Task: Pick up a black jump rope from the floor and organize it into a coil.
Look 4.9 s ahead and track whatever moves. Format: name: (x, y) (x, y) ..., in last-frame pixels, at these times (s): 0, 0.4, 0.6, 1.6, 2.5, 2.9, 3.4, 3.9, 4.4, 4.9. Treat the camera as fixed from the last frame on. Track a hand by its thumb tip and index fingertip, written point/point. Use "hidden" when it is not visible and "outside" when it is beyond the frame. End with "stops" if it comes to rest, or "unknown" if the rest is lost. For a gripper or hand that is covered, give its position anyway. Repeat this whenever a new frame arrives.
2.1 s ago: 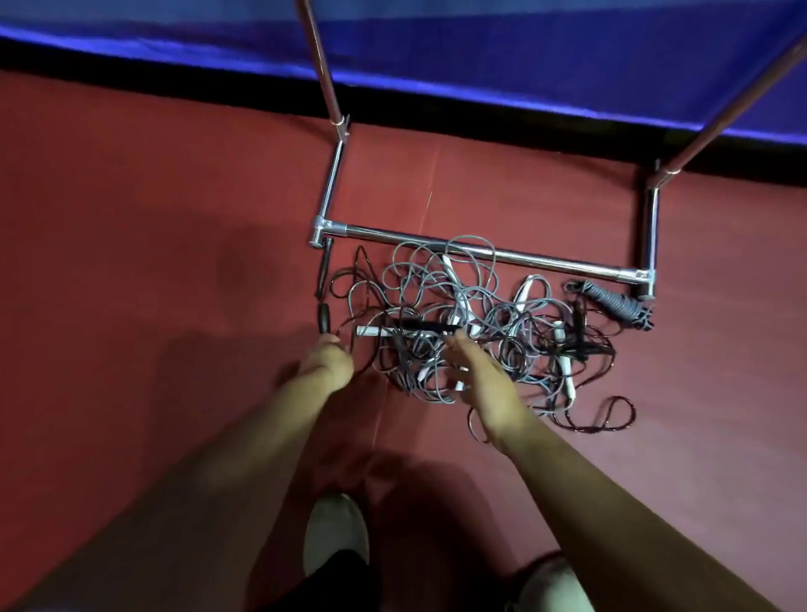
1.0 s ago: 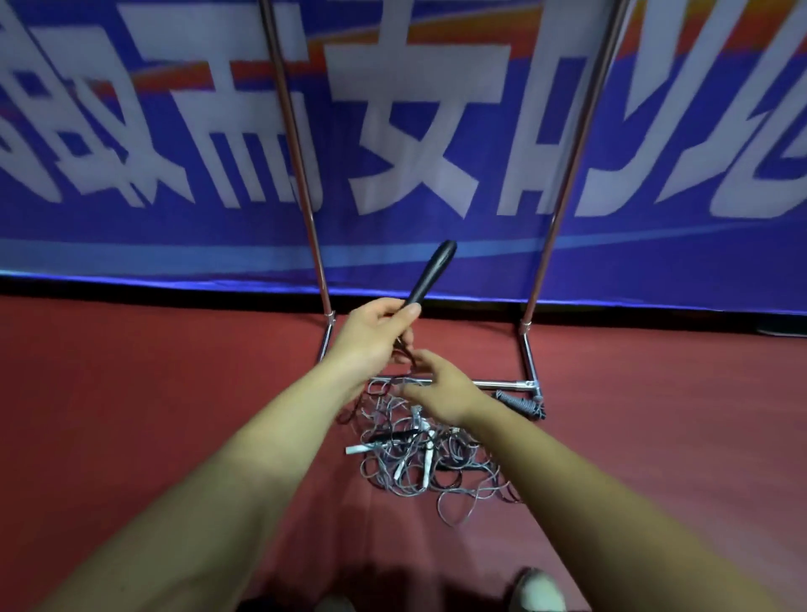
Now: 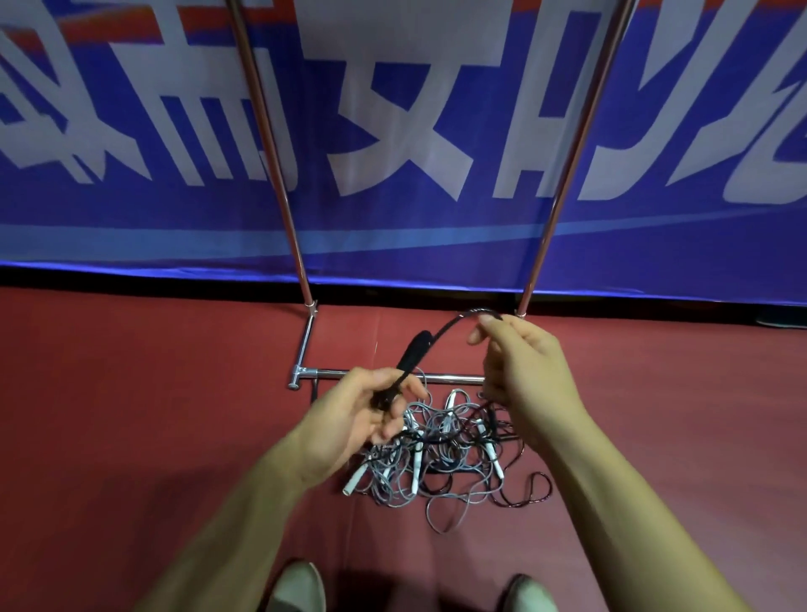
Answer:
black jump rope: (406, 363) (380, 437) (421, 393) (388, 363) (379, 371) (381, 398) (381, 365) (387, 387) (389, 360) (386, 385)
left hand: (396, 387)/(426, 398) (429, 374)/(414, 407) (471, 421)/(422, 418) (427, 380)/(393, 378) (418, 382)/(396, 379) (407, 341)/(378, 351) (421, 373)/(390, 372) (397, 327)/(364, 339) (424, 375)/(398, 373) (410, 329)/(377, 342)
right hand: (482, 321)/(476, 344) (492, 316)/(470, 304) (479, 306)/(458, 289) (431, 313)/(417, 329) (434, 309)/(423, 320) (406, 397)/(407, 393) (440, 295)/(421, 298) (402, 396)/(397, 393) (434, 297)/(420, 307) (420, 389)/(435, 408)

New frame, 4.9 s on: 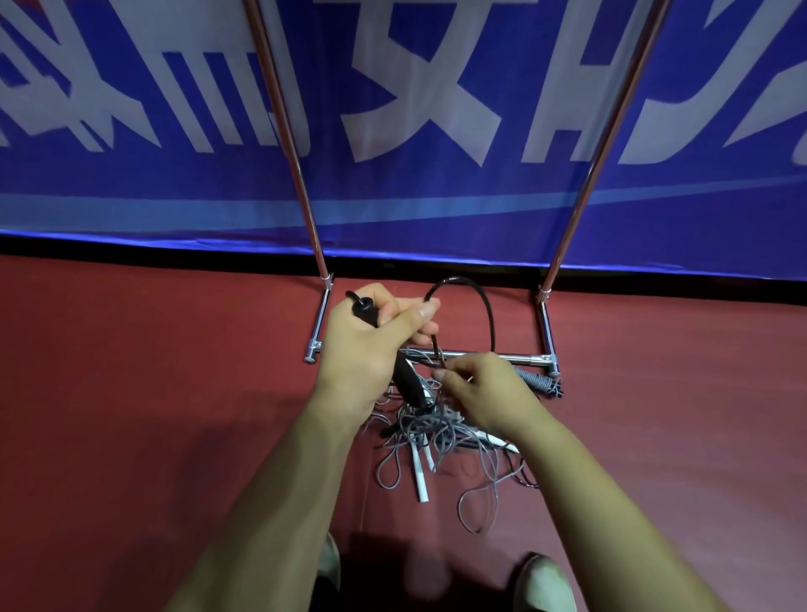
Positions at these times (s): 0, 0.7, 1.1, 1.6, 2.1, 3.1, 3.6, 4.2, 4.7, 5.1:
black jump rope: (400, 368) (407, 376) (399, 397) (415, 375) (411, 347) (397, 356) (408, 382) (401, 339) (409, 337) (416, 380)
left hand: (426, 310)/(388, 325) (436, 325)/(400, 332) (435, 348)/(404, 347) (439, 317)/(404, 331) (457, 356)/(419, 364) (406, 290)/(367, 309) (433, 325)/(404, 334) (441, 353)/(417, 354) (442, 343)/(418, 348) (436, 315)/(405, 327)
right hand: (436, 372)/(452, 393) (448, 366)/(443, 358) (464, 294)/(456, 326) (440, 368)/(447, 365) (485, 272)/(465, 293) (447, 347)/(462, 376) (459, 308)/(450, 286) (477, 279)/(460, 299) (457, 329)/(441, 311) (450, 361)/(462, 382)

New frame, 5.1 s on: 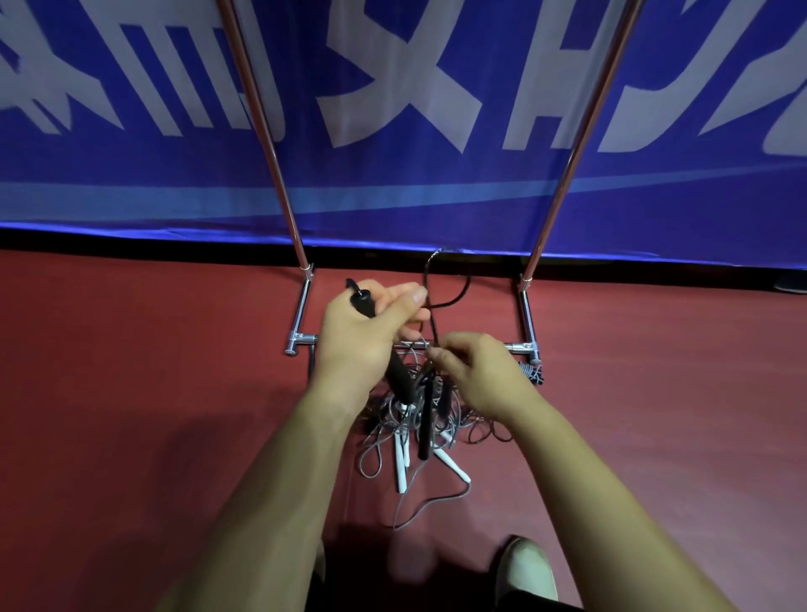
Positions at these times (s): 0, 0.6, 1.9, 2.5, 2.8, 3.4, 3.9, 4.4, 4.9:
black jump rope: (396, 371) (436, 372) (434, 398) (427, 390) (428, 378) (420, 430) (416, 356) (440, 429) (389, 389)
left hand: (416, 304)/(383, 318) (430, 327)/(401, 340) (406, 302)/(450, 325) (395, 280)/(427, 302) (457, 328)/(464, 349) (478, 423)/(459, 434) (433, 388)/(425, 378) (418, 462)/(407, 449) (362, 412)/(371, 406)
right hand: (430, 351)/(443, 372) (479, 256)/(462, 274) (425, 343)/(416, 356) (390, 442)/(397, 433) (389, 432)/(394, 423) (461, 346)/(458, 363) (421, 385)/(416, 389) (436, 363)/(445, 376) (400, 409)/(398, 404)

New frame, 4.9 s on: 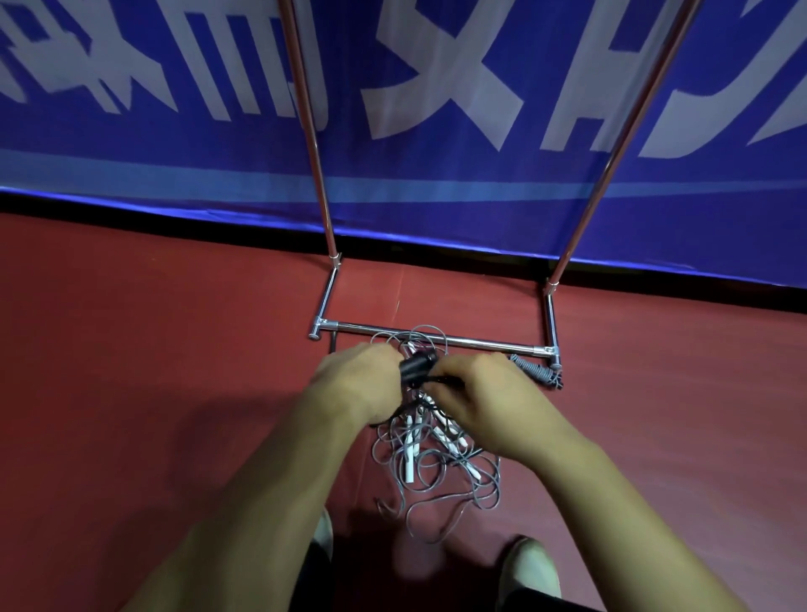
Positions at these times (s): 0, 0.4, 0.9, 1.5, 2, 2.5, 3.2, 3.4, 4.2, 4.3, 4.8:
black jump rope: (415, 370) (451, 375) (415, 361) (485, 401) (407, 323) (413, 402) (419, 416) (426, 423) (451, 451) (450, 445) (456, 357)
left hand: (386, 390)/(395, 386) (439, 421)/(436, 417) (386, 375)/(391, 364) (459, 430)/(445, 417) (418, 351)/(407, 334) (416, 375)/(407, 409) (402, 459)/(393, 449) (402, 470)/(380, 454) (417, 480)/(402, 450) (413, 475)/(393, 452) (448, 413)/(431, 396)
right hand: (426, 388)/(423, 384) (450, 352)/(453, 369) (415, 420)/(423, 436) (475, 379)/(486, 384) (419, 396)/(423, 412) (421, 399)/(412, 392) (434, 414)/(437, 417) (447, 429)/(450, 389) (459, 421)/(453, 415) (454, 421)/(448, 416) (467, 354)/(476, 373)

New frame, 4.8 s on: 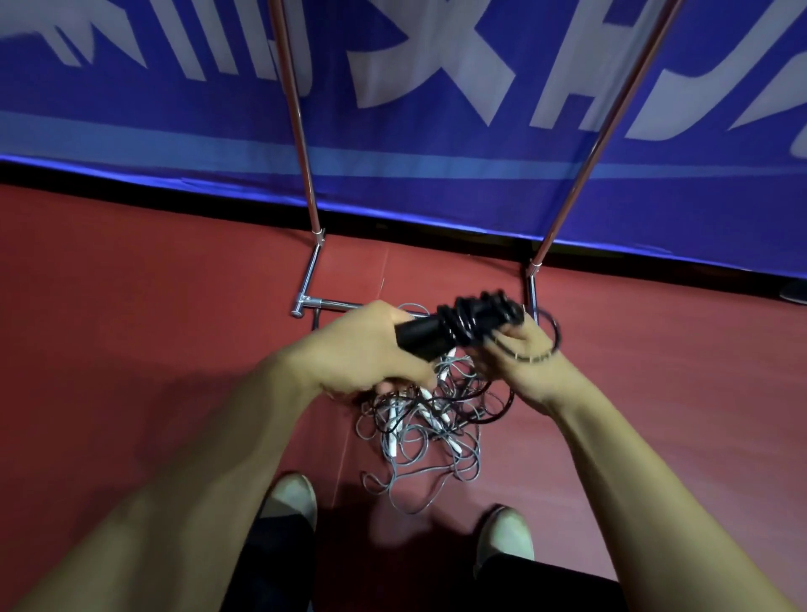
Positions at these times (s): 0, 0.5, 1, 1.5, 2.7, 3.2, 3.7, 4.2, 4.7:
black jump rope: (444, 329) (408, 332) (430, 422) (454, 337) (451, 422) (411, 282) (438, 403) (483, 437) (424, 285)
left hand: (435, 385)/(419, 368) (360, 345)/(373, 336) (364, 458)/(380, 440) (425, 403)/(426, 386) (399, 403)/(400, 405) (403, 328)/(387, 328) (388, 379)/(395, 382) (430, 409)/(426, 413) (407, 324)/(411, 299)
right hand: (455, 327)/(463, 346) (414, 367)/(437, 382) (437, 405)/(436, 393) (447, 342)/(472, 362) (431, 387)/(433, 375) (416, 348)/(433, 371) (404, 388)/(411, 377) (464, 379)/(468, 374) (419, 373)/(429, 395)

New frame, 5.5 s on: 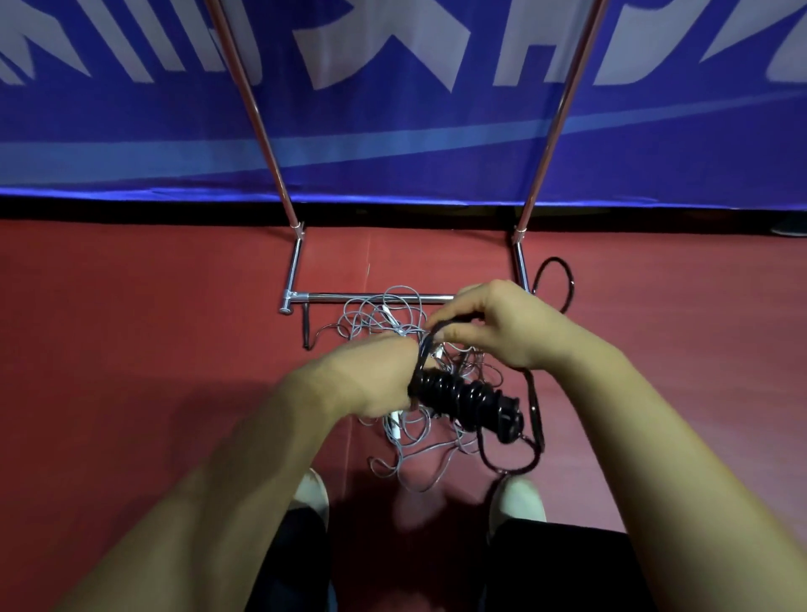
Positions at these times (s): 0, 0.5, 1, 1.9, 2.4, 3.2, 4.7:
black jump rope: (456, 399) (437, 271) (387, 251) (369, 239) (349, 228) (394, 237) (296, 214)
left hand: (409, 392)/(410, 390) (445, 331)/(432, 318) (412, 259)/(392, 289) (390, 255)/(368, 275) (368, 242)/(348, 263) (413, 258)/(396, 280) (316, 220)/(303, 250)
right hand: (435, 336)/(424, 329) (448, 309)/(434, 308) (421, 341)/(420, 359) (437, 329)/(414, 309) (506, 352)/(506, 365) (402, 320)/(384, 282) (542, 419)/(542, 445)

